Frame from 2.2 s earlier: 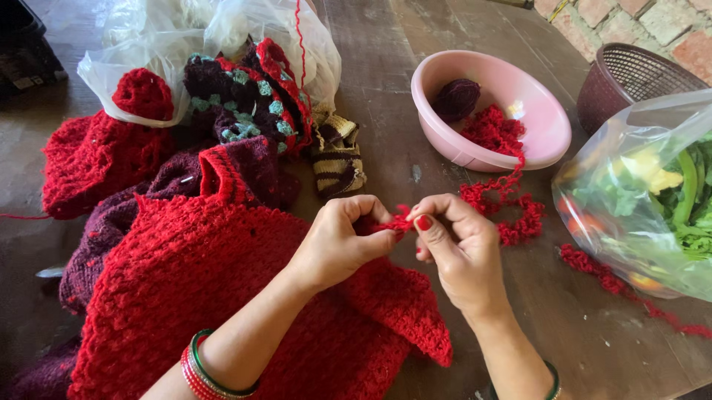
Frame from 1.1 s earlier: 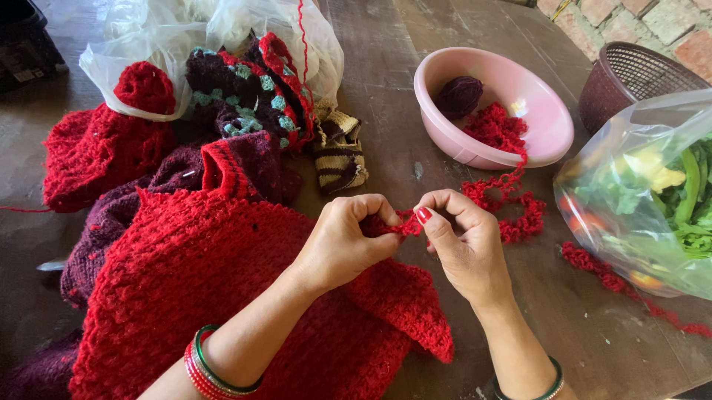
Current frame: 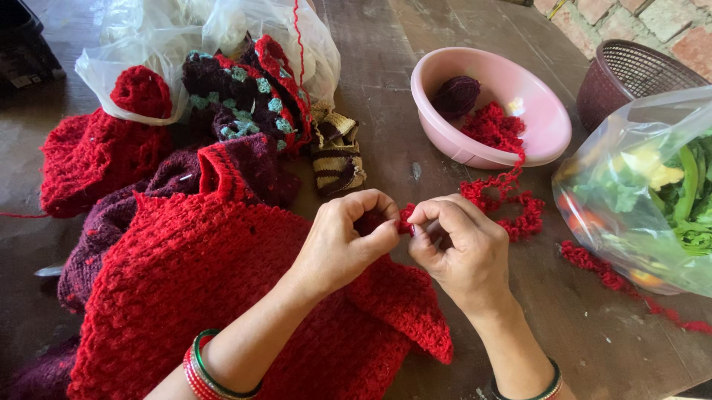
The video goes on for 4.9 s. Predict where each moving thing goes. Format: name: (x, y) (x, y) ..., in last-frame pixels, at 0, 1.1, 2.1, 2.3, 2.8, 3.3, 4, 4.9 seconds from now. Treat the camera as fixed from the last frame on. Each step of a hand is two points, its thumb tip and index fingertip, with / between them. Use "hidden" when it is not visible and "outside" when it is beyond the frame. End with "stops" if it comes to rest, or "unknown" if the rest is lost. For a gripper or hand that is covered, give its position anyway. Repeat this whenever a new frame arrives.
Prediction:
left hand: (393, 225)/(389, 223) (397, 219)/(397, 221) (393, 212)/(391, 210) (390, 212)/(390, 213) (388, 204)/(393, 206) (396, 212)/(406, 215) (387, 207)/(396, 210) (416, 254)/(418, 227)
right hand: (416, 224)/(419, 214) (412, 218)/(412, 216) (410, 227)/(413, 215) (411, 227)/(416, 218) (409, 224)/(418, 215) (407, 225)/(402, 217) (476, 196)/(464, 196) (484, 187)/(471, 186)

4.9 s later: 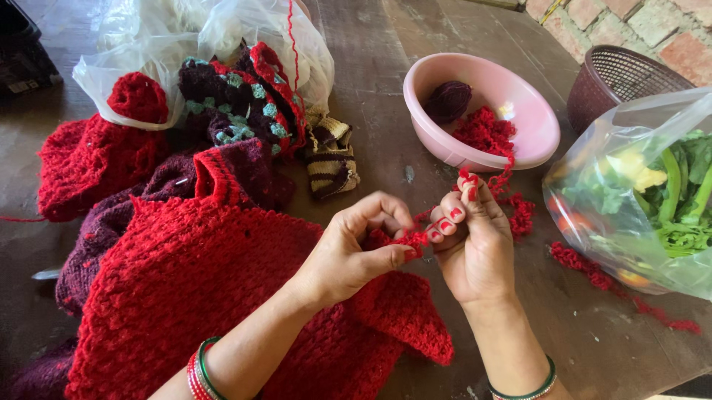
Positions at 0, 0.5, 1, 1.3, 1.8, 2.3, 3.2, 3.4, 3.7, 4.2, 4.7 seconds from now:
left hand: (408, 255)/(411, 228) (393, 216)/(402, 223) (387, 213)/(392, 220) (388, 211)/(391, 221) (394, 221)/(393, 226) (401, 234)/(402, 233) (390, 220)/(394, 220) stops
right hand: (475, 189)/(463, 188) (468, 191)/(457, 189) (457, 200)/(467, 181) (412, 227)/(414, 218) (406, 236)/(411, 231) (418, 230)/(416, 229) (407, 234)/(407, 226) (411, 233)/(410, 225) (416, 229)/(416, 221) (421, 222)/(425, 212) (410, 228)/(414, 224)

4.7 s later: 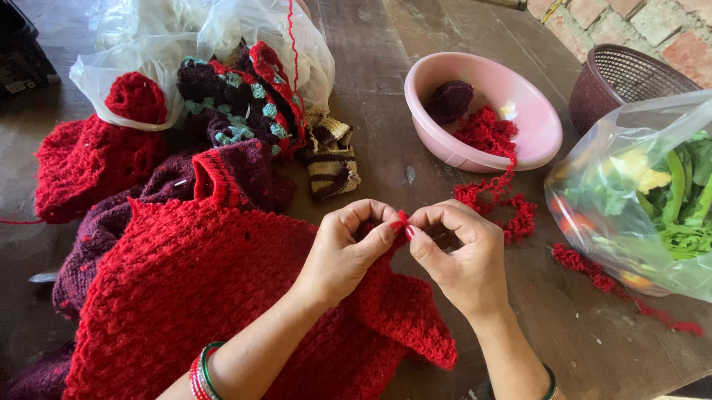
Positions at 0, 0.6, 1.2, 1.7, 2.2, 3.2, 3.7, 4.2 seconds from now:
left hand: (395, 224)/(396, 226) (399, 231)/(399, 228) (403, 241)/(399, 229) (406, 239)/(396, 226) (398, 229)/(391, 226) (396, 226)/(390, 229) (392, 225)/(388, 225) (393, 220)/(389, 225)
right hand: (412, 231)/(415, 226) (419, 233)/(416, 237) (416, 238)/(412, 239) (425, 235)/(419, 237) (413, 228)/(416, 221) (415, 230)/(419, 220) (417, 231)/(414, 210) (455, 205)/(445, 200)

